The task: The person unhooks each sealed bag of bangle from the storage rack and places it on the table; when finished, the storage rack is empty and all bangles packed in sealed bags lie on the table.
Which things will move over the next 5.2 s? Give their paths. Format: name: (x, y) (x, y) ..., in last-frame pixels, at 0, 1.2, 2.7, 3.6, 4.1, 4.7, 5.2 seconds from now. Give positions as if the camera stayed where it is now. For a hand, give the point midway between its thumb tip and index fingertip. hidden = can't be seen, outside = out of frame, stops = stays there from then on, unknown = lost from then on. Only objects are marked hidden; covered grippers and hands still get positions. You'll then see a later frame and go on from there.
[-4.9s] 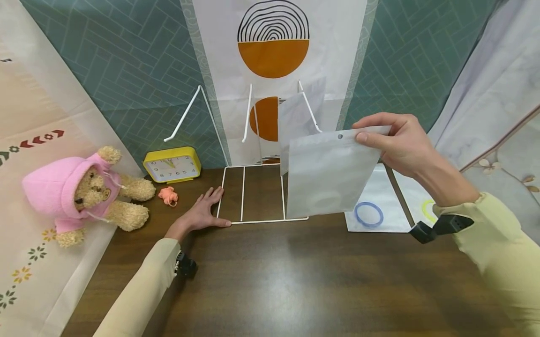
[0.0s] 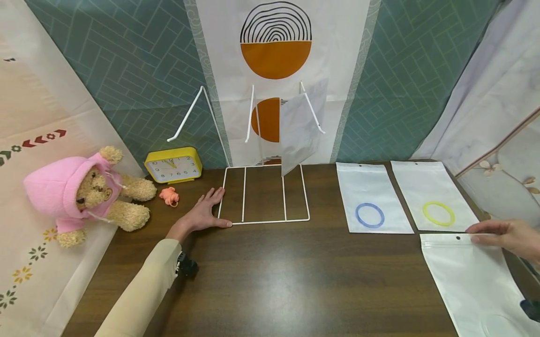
white sealed bag with pale bangle: (477, 286) (437, 280) stops
right hand: (468, 237) (431, 196) (345, 102) (325, 81) (324, 85) (321, 91) (317, 91)

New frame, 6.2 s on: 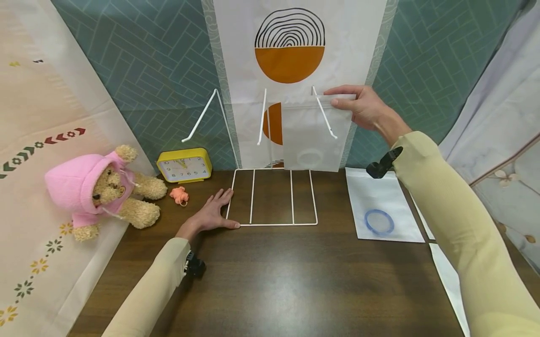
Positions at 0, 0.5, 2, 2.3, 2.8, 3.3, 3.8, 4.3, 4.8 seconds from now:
white sealed bag with pale bangle: (315, 132) (319, 138) (325, 159) (326, 164) (330, 171) (337, 181) (353, 202) (378, 242) (412, 295)
right hand: (324, 98) (328, 102) (338, 120) (341, 126) (345, 133) (357, 142) (376, 168) (409, 214) (445, 261)

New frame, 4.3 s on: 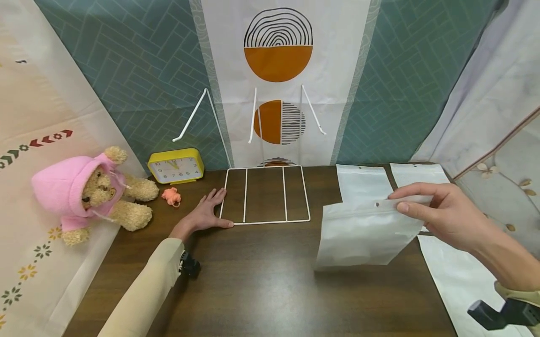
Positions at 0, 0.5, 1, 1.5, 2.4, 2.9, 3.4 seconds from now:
white sealed bag with pale bangle: (367, 233) (401, 282) (387, 270) (384, 283) stops
right hand: (395, 205) (429, 248) (406, 220) (394, 231) (385, 237) (382, 238) (379, 240)

